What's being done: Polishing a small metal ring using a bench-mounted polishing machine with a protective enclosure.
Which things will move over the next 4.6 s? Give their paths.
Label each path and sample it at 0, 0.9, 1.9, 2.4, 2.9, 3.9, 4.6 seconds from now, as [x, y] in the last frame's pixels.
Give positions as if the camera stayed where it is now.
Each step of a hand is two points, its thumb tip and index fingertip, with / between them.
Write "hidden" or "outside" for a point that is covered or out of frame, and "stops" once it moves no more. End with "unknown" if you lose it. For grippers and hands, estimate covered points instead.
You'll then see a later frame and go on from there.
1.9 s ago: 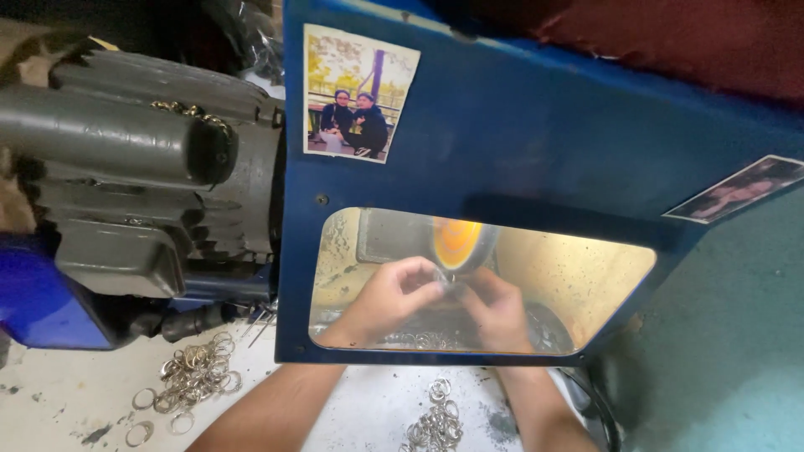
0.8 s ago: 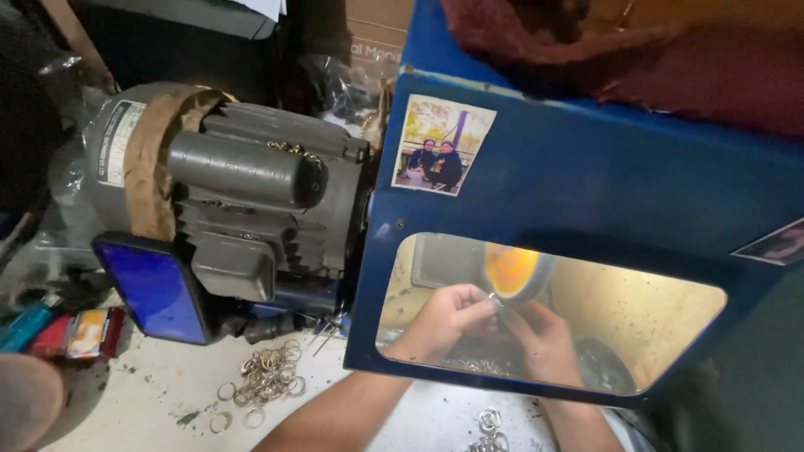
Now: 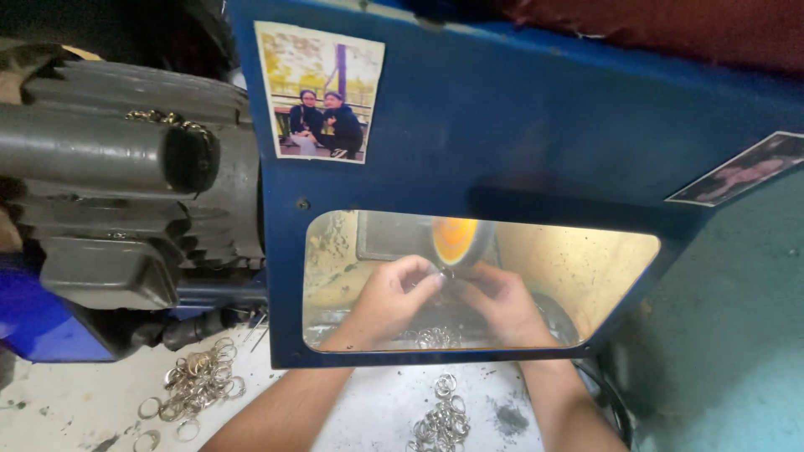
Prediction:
small silver ring: [447, 274] [453, 277] [451, 291] [445, 272] stops
left hand: [441, 277]/[443, 278] [451, 286]/[452, 288] [448, 293]/[439, 300] [445, 273]/[450, 275] [444, 288]/[442, 276] [443, 276]/[444, 279] [446, 289]/[441, 273]

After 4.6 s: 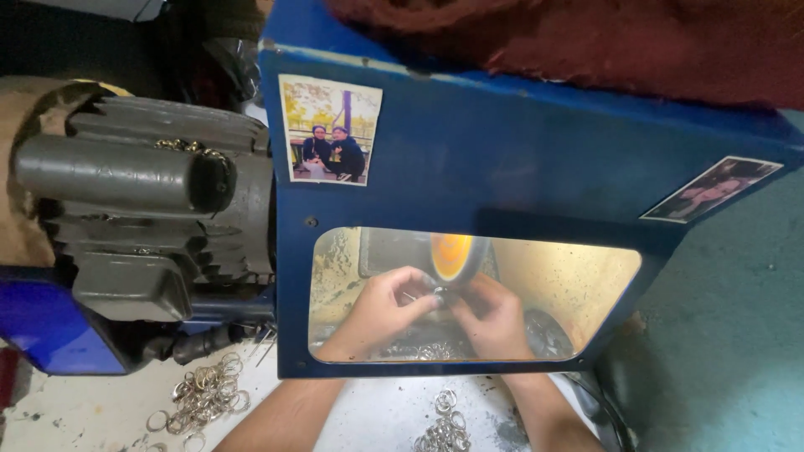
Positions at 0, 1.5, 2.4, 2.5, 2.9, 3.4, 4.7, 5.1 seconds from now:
small silver ring: [441, 293] [444, 284] [446, 284] [444, 283] [442, 283] [453, 305] [439, 284] [450, 310]
left hand: [443, 303]/[439, 288] [446, 288]/[448, 281] [445, 285]/[448, 283] [443, 284]/[449, 285] [442, 283]/[446, 283] [460, 321]/[453, 316] [436, 285]/[443, 289] [453, 321]/[446, 319]
right hand: [443, 296]/[444, 283] [451, 292]/[463, 270] [437, 290]/[437, 283] [437, 287]/[438, 280] [443, 291]/[443, 279] [452, 315]/[450, 307] [440, 288]/[439, 285] [449, 324]/[447, 316]

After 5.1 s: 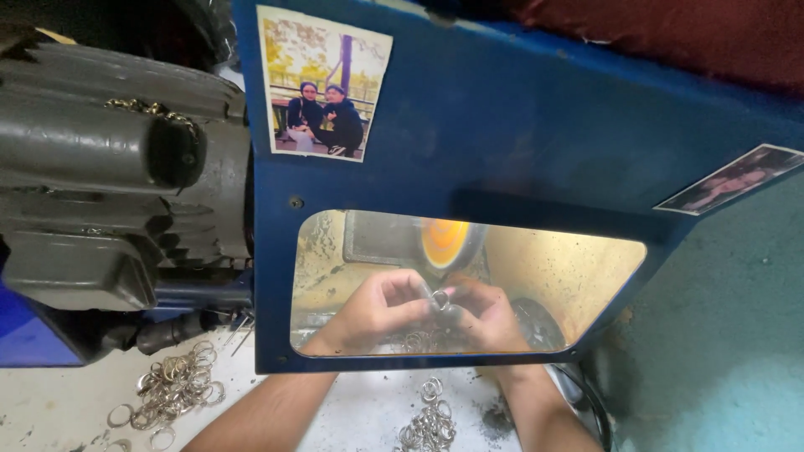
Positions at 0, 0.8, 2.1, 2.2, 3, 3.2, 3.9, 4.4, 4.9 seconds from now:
small silver ring: [441, 299] [414, 269] [408, 263] [409, 262] [427, 283] [434, 282] [431, 271] [436, 278] [430, 273]
left hand: [445, 311]/[437, 309] [413, 275]/[410, 269] [402, 256]/[409, 250] [403, 257]/[409, 250] [431, 283]/[434, 274] [435, 287]/[437, 276] [427, 271]/[430, 272] [436, 282]/[434, 277] [425, 270]/[431, 273]
right hand: [438, 314]/[437, 305] [430, 294]/[427, 267] [420, 285]/[425, 275] [416, 285]/[424, 279] [429, 298]/[432, 281] [434, 294]/[436, 279] [432, 278]/[429, 277] [439, 286]/[434, 277] [431, 273]/[427, 278]

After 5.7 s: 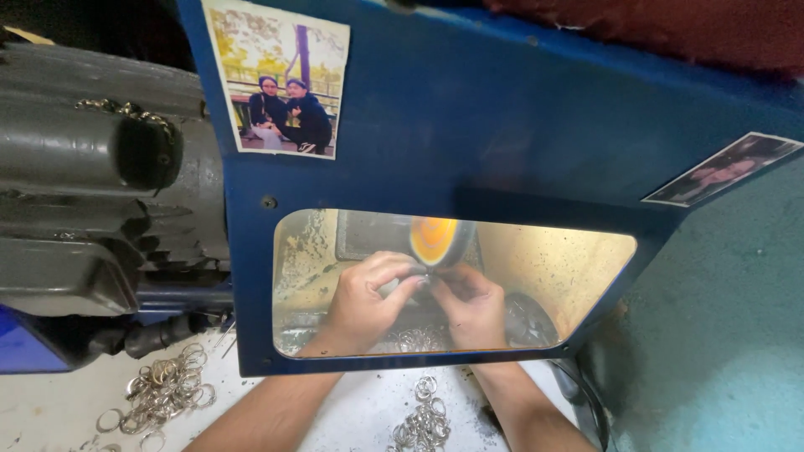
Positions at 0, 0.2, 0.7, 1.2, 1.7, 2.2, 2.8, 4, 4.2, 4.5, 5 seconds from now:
left hand: [424, 277]/[421, 276] [421, 277]/[419, 275] [428, 281]/[429, 276] [431, 283]/[432, 279] [433, 294]/[430, 284] [430, 286]/[429, 280] [434, 280]/[435, 277] [431, 283]/[423, 285] [431, 281]/[422, 282] [435, 280]/[428, 277] [425, 282]/[423, 284]
right hand: [424, 281]/[429, 270] [426, 280]/[429, 274] [433, 282]/[436, 273] [434, 284]/[437, 278] [433, 291]/[439, 292] [438, 287]/[437, 283] [438, 280]/[436, 273] [436, 282]/[438, 274] [434, 283]/[435, 274] [438, 281]/[438, 271] [426, 295]/[446, 286]

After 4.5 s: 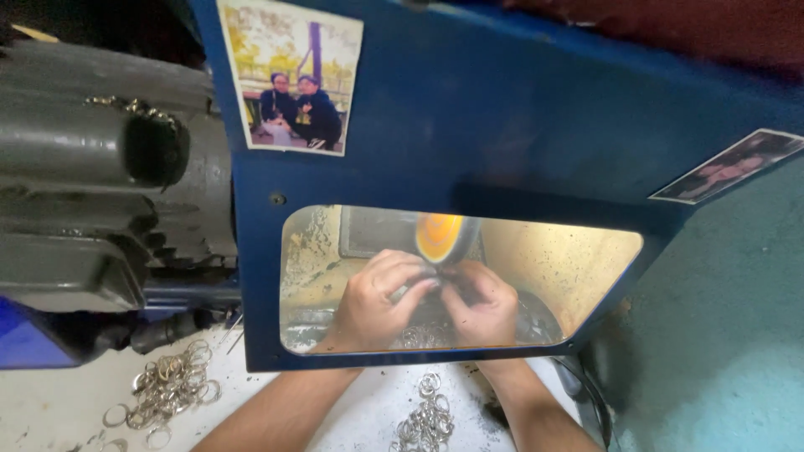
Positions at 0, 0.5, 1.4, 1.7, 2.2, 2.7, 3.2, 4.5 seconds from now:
left hand: [440, 280]/[433, 277] [430, 282]/[428, 284] [434, 278]/[431, 276] [440, 289]/[438, 281] [439, 285]/[435, 284] [435, 280]/[435, 280] [431, 278]/[432, 278] [425, 269]/[421, 275]
right hand: [443, 281]/[443, 271] [431, 295]/[451, 286] [450, 285]/[483, 296] [440, 287]/[477, 295] [443, 289]/[477, 288] [456, 287]/[489, 295] [449, 282]/[482, 292] [428, 267]/[425, 271]

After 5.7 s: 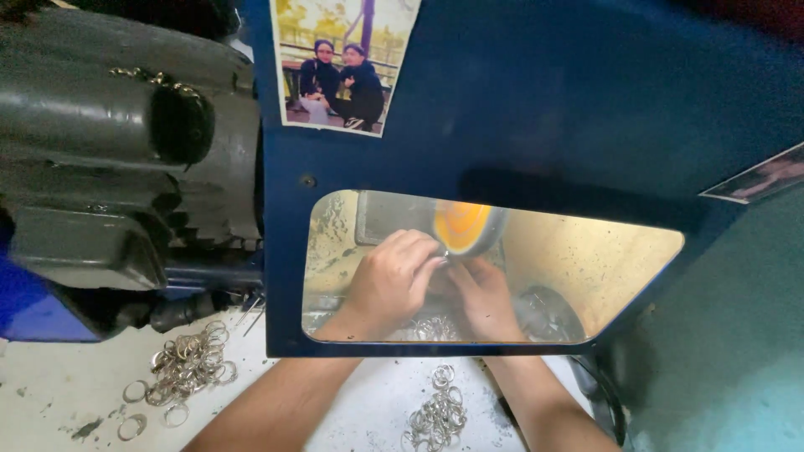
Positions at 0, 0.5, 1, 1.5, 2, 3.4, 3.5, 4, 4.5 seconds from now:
small silver ring: [446, 255] [458, 269] [448, 257] [448, 257] [457, 276] [470, 269] [466, 273] [450, 259] [457, 278]
left hand: [441, 258]/[440, 254] [450, 271]/[449, 265] [441, 256]/[443, 253] [447, 255]/[450, 252] [449, 269]/[454, 265] [468, 282]/[466, 272] [466, 285]/[456, 269] [443, 256]/[447, 258] [454, 271]/[452, 267]
right hand: [443, 260]/[438, 258] [456, 270]/[459, 263] [447, 259]/[445, 258] [442, 268]/[450, 257] [457, 282]/[462, 271] [465, 272]/[468, 271] [459, 280]/[467, 277] [446, 266]/[447, 262] [454, 285]/[457, 275]

